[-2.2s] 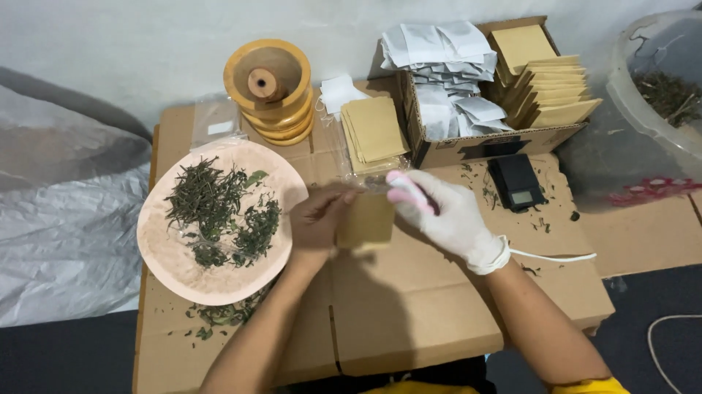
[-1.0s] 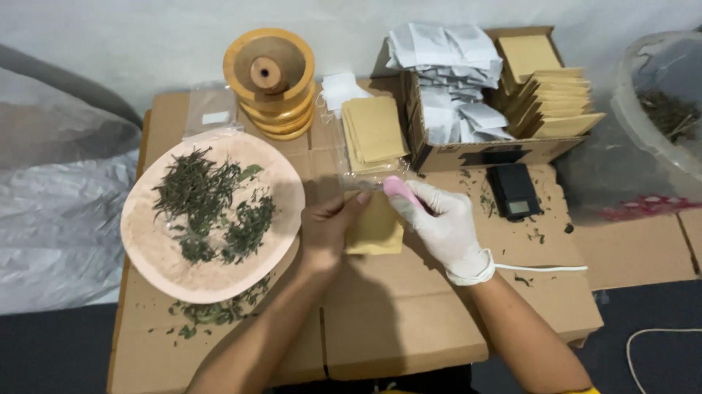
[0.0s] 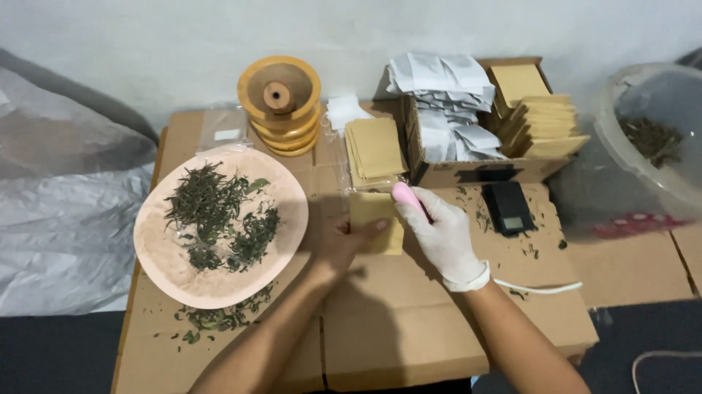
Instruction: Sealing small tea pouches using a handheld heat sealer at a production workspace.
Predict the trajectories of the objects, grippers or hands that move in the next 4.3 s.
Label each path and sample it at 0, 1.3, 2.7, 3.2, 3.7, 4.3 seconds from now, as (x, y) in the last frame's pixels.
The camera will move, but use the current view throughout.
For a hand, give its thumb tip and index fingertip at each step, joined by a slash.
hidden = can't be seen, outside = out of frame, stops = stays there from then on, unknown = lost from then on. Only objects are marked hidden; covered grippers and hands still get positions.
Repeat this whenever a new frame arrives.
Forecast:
pink handheld heat sealer: (409, 200) (399, 215) (398, 222) (392, 235) (473, 213) (406, 223)
brown paper tea pouch: (376, 223) (352, 207) (372, 240) (359, 241) (372, 228) (370, 238)
left hand: (390, 224)/(381, 217) (351, 208)/(345, 188) (373, 238)/(369, 219) (382, 240)/(387, 229) (371, 228)/(369, 217) (365, 210)/(372, 223)
right hand: (396, 202)/(400, 189) (383, 217)/(387, 200) (380, 231)/(391, 210) (371, 245)/(381, 226) (461, 204)/(456, 198) (387, 227)/(399, 213)

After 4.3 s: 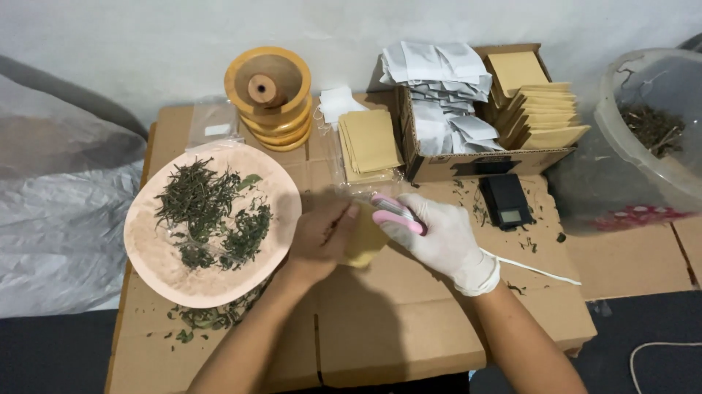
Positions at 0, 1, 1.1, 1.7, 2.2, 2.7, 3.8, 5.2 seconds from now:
pink handheld heat sealer: (401, 219) (393, 219) (391, 217) (404, 208) (384, 222) (377, 223) (400, 248) (400, 248)
brown paper tea pouch: (364, 235) (365, 242) (363, 238) (282, 195) (351, 219) (343, 223) (417, 206) (561, 135)
left hand: (359, 206)/(366, 219) (366, 210)/(363, 204) (362, 207)/(359, 204) (243, 176)/(248, 173) (349, 206)/(345, 201) (333, 199)/(333, 199) (414, 184)/(409, 180) (522, 129)/(529, 127)
right hand: (383, 223)/(395, 208) (375, 223)/(390, 219) (374, 222)/(390, 217) (387, 212)/(399, 212) (355, 237)/(371, 207) (353, 225)/(366, 216) (446, 213)/(446, 168) (634, 121)/(633, 135)

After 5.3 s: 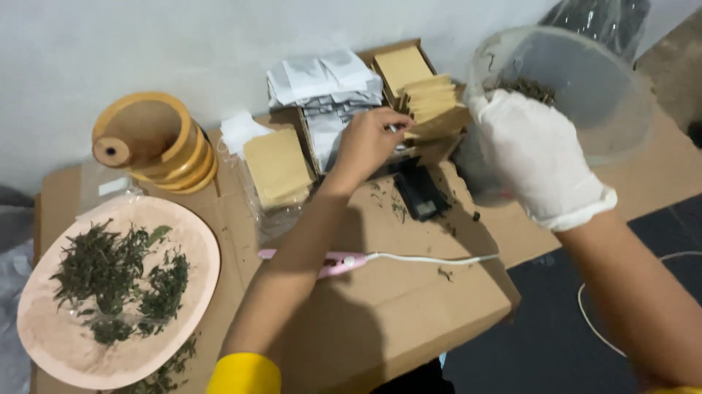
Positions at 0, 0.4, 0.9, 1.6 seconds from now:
brown paper tea pouch: (439, 125) (432, 132) (426, 131) (424, 132)
right hand: (498, 115)/(493, 120) (457, 120)/(471, 128) (445, 115)/(456, 130) (448, 132)/(446, 134)

